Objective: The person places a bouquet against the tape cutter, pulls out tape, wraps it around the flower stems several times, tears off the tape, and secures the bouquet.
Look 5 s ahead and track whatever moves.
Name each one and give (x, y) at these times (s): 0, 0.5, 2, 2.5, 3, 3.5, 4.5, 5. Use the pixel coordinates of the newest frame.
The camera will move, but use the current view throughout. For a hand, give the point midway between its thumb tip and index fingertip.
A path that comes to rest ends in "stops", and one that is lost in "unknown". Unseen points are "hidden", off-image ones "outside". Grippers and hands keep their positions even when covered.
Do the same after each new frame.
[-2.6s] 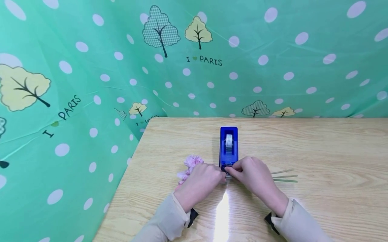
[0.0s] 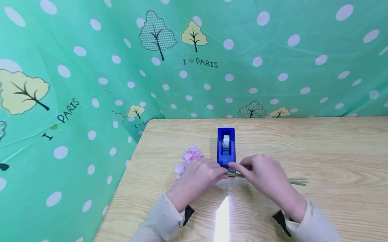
pink flower bouquet: (232, 175) (235, 161) (237, 167) (234, 157) (233, 152) (232, 148) stops
strip of clear tape: (232, 171) (242, 155) (236, 161) (234, 157) (232, 155) (232, 152) (233, 150) (233, 148)
left hand: (226, 177) (227, 164) (232, 170) (229, 162) (228, 155) (227, 151) (229, 150) (227, 146)
right hand: (234, 172) (243, 153) (236, 158) (236, 159) (235, 161) (233, 159) (233, 155) (232, 155)

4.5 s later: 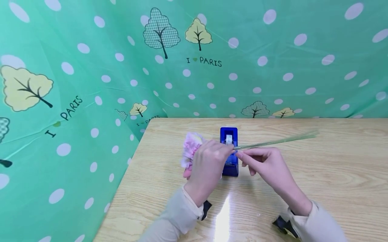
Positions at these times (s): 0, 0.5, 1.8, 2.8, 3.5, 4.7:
pink flower bouquet: (236, 149) (236, 146) (235, 153) (235, 158) (237, 162) (238, 135)
strip of clear tape: (236, 151) (236, 148) (236, 153) (236, 158) (239, 162) (241, 141)
left hand: (232, 150) (230, 146) (231, 158) (229, 161) (229, 163) (259, 174)
right hand: (236, 156) (235, 155) (238, 158) (237, 160) (246, 169) (244, 153)

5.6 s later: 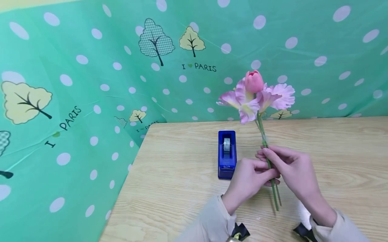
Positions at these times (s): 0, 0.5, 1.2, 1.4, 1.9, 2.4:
pink flower bouquet: (263, 133) (284, 140) (296, 148) (297, 151) (296, 155) hidden
strip of clear tape: (264, 139) (285, 144) (297, 151) (298, 154) (297, 157) hidden
left hand: (281, 174) (299, 179) (312, 182) (311, 185) (312, 188) unknown
right hand: (263, 150) (284, 153) (299, 159) (299, 163) (299, 168) unknown

